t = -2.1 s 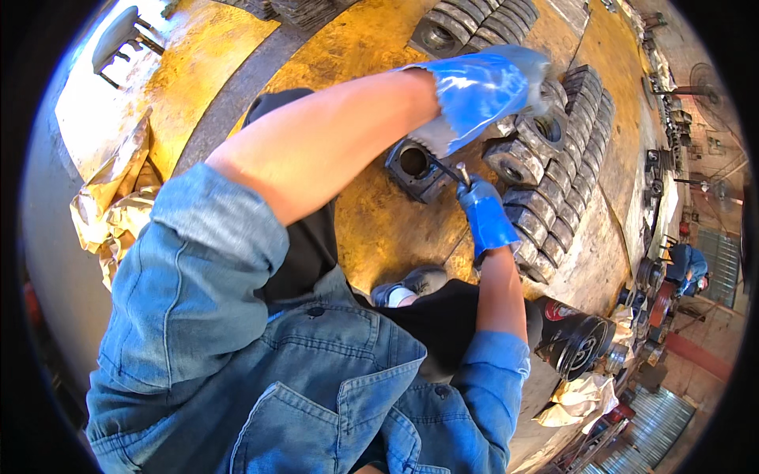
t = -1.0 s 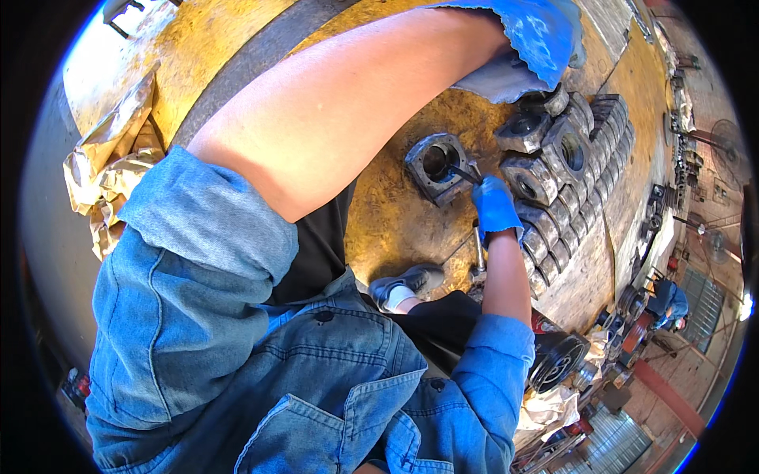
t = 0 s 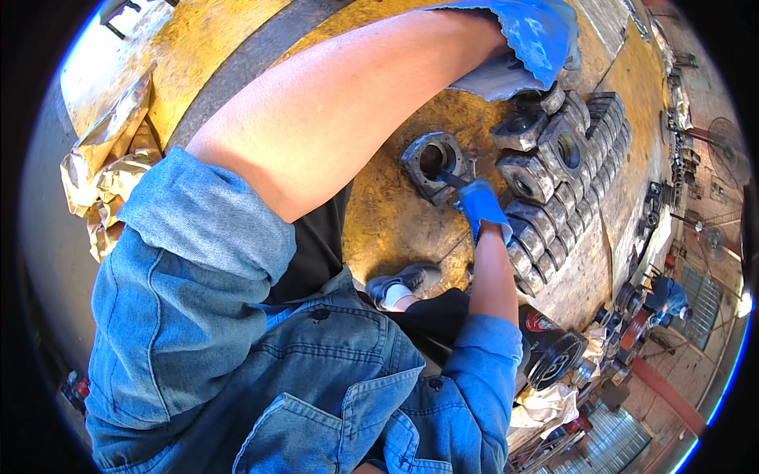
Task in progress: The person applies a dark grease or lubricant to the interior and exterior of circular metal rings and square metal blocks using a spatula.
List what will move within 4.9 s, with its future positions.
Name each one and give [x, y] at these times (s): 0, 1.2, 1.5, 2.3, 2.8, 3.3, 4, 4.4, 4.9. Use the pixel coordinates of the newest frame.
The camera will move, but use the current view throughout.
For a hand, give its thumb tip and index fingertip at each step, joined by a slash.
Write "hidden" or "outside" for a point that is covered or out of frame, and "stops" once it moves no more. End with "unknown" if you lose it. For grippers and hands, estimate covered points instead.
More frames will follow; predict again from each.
flat metal spatula with bolt cross-handle: [454, 181] [462, 190] [562, 255] [467, 391] [427, 375] [423, 391] [532, 404] [480, 214] [436, 190]
right hand: [463, 196]/[465, 199] [474, 216]/[474, 217] [564, 283]/[562, 281] [454, 406]/[450, 406] [407, 384]/[416, 383] [396, 401]/[397, 394] [537, 417]/[539, 405] [490, 234]/[471, 228] [442, 193]/[424, 192]

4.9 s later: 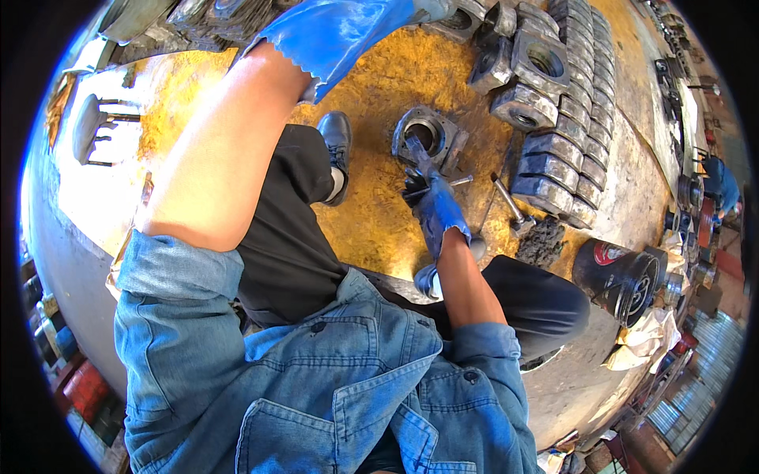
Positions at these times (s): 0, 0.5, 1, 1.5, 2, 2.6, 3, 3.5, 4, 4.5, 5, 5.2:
flat metal spatula with bolt cross-handle: [423, 161] [433, 159] [586, 132] [620, 159] [614, 146] [616, 131] [610, 128] [612, 136] [613, 144] [617, 144] [633, 153] [640, 161]
square metal block with round bore: [427, 139] [427, 139] [427, 139] [427, 139] [424, 143] [412, 30] [391, 15] stops
left hand: [429, 21]/[435, 10] [437, 21]/[446, 15] [435, 58]/[435, 32] [388, 119]/[385, 117] [402, 136]/[397, 132] [399, 23]/[404, 17] [382, 17]/[354, 10] [363, 7]/[382, 8] [359, 0]/outside [479, 46]/[469, 37] [521, 46]/[519, 53] [520, 72]/[529, 81]
right hand: [430, 161]/[414, 169] [443, 181]/[431, 178] [594, 178]/[577, 159] [623, 198]/[609, 176] [623, 190]/[608, 167] [627, 185]/[621, 173] [623, 182]/[618, 168] [624, 189]/[616, 173] [624, 195]/[609, 175] [628, 197]/[618, 176] [637, 207]/[626, 182] [641, 214]/[634, 197]

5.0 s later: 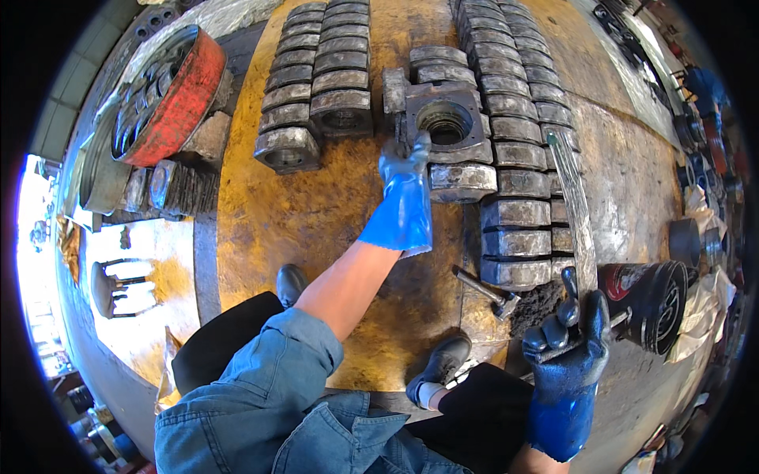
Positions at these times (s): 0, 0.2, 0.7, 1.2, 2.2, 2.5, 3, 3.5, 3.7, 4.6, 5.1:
flat metal spatula with bolt cross-handle: [579, 219] [590, 229] [603, 239] [618, 246] [603, 291] [598, 290] [577, 275] [578, 285] [574, 263] [437, 277] [386, 313]
square metal block with round bore: [444, 123] [444, 123] [455, 126] [445, 147] [378, 275] [380, 289] [380, 283] [345, 269] [348, 273] stops
left hand: [404, 131]/[412, 135] [431, 150]/[447, 154] [440, 168]/[440, 167] [418, 176]/[418, 171] [355, 262]/[351, 244] [351, 293]/[347, 273] [365, 282]/[367, 257] [338, 253]/[342, 247] [328, 262]/[331, 262] [337, 305]/[327, 287] [352, 306]/[340, 295]
right hand: [598, 300]/[572, 274] [606, 306]/[586, 296] [612, 302]/[594, 282] [625, 305]/[600, 277] [617, 310]/[595, 285] [613, 313]/[600, 285] [595, 296]/[572, 273] [603, 315]/[574, 288] [593, 299]/[563, 274] [480, 320]/[457, 301] [409, 333]/[394, 334]

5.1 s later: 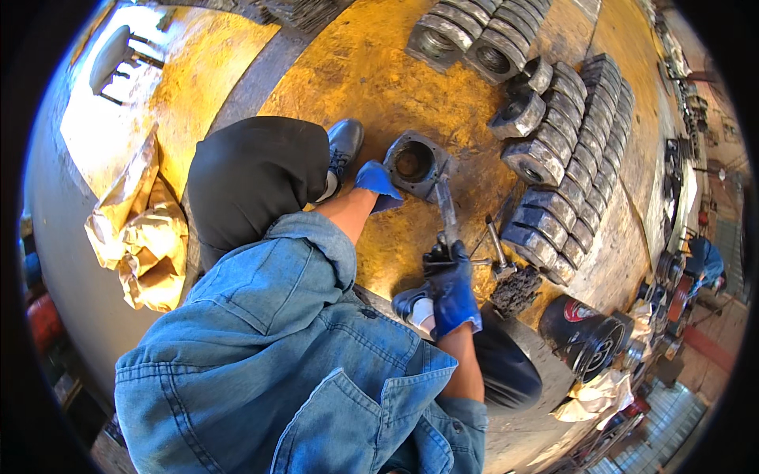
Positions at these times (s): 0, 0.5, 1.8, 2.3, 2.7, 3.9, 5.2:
flat metal spatula with bolt cross-handle: [448, 213] [429, 211] [437, 159] [426, 176] [439, 163] [424, 181] [427, 173]
left hand: [390, 195]/[381, 180] [393, 202]/[383, 179] [388, 171]/[387, 172] [391, 172]/[388, 172] [390, 174]/[391, 174] [384, 171]/[387, 170] [388, 182]/[383, 179]
right hand: [460, 239]/[444, 235] [438, 238]/[422, 230] [448, 166]/[451, 167] [432, 182]/[437, 191] [443, 171]/[442, 177] [428, 181]/[427, 173] [424, 185]/[425, 188]

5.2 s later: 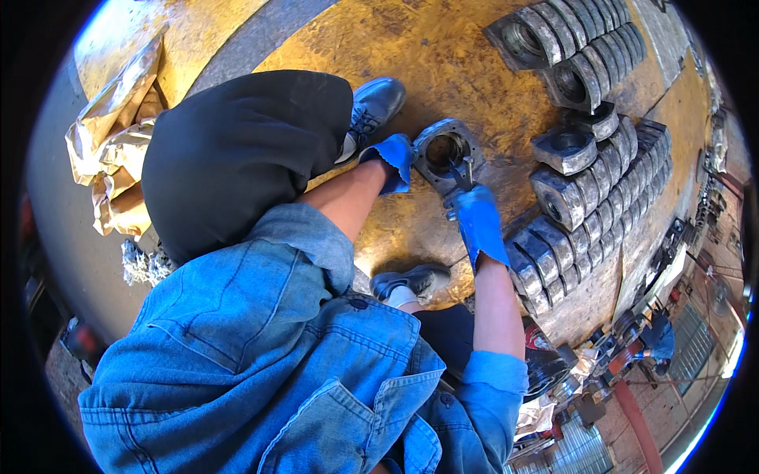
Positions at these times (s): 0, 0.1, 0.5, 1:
right hand: [453, 190]/[451, 192] [448, 192]/[447, 193] [446, 186]/[440, 188] [470, 168]/[459, 167]

